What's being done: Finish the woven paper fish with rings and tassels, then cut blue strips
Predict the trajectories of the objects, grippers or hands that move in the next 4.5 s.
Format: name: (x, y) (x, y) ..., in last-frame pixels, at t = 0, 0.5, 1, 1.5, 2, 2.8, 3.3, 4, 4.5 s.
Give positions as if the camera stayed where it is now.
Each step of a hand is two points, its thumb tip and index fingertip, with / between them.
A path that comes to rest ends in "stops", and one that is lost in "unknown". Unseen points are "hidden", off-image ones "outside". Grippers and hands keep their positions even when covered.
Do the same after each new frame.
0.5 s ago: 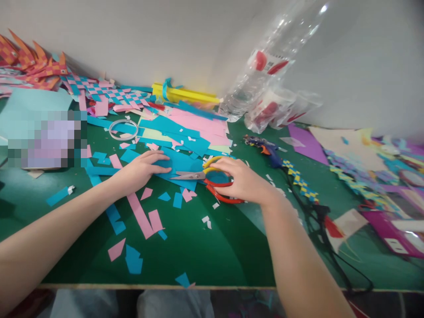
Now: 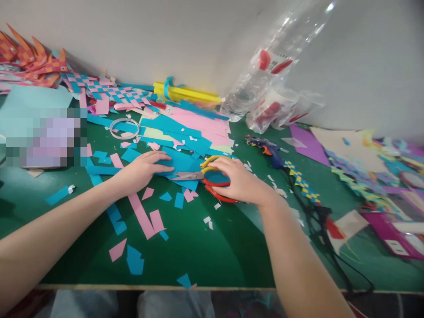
scissors with red and yellow handles: (205, 176) (206, 177) (204, 178) (206, 179) (224, 154) (193, 161) (203, 146) (216, 177) (215, 177)
blue paper sheet: (182, 163) (182, 165) (183, 165) (183, 166) (180, 167) (172, 159) (176, 162) (182, 160) (182, 159)
left hand: (151, 167)/(173, 170) (159, 166)/(173, 166) (155, 172)/(175, 173) (151, 172)/(174, 170) (159, 169)/(163, 159) (157, 168)/(157, 166) (163, 179)/(164, 174) (166, 176)/(172, 166) (166, 176)/(172, 166)
right hand: (211, 185)/(205, 173) (212, 186)/(206, 174) (212, 188)/(204, 173) (215, 186)/(207, 173) (220, 167)/(226, 161) (190, 173)/(197, 171) (196, 157)/(205, 153) (221, 189)/(217, 171) (221, 189)/(215, 173)

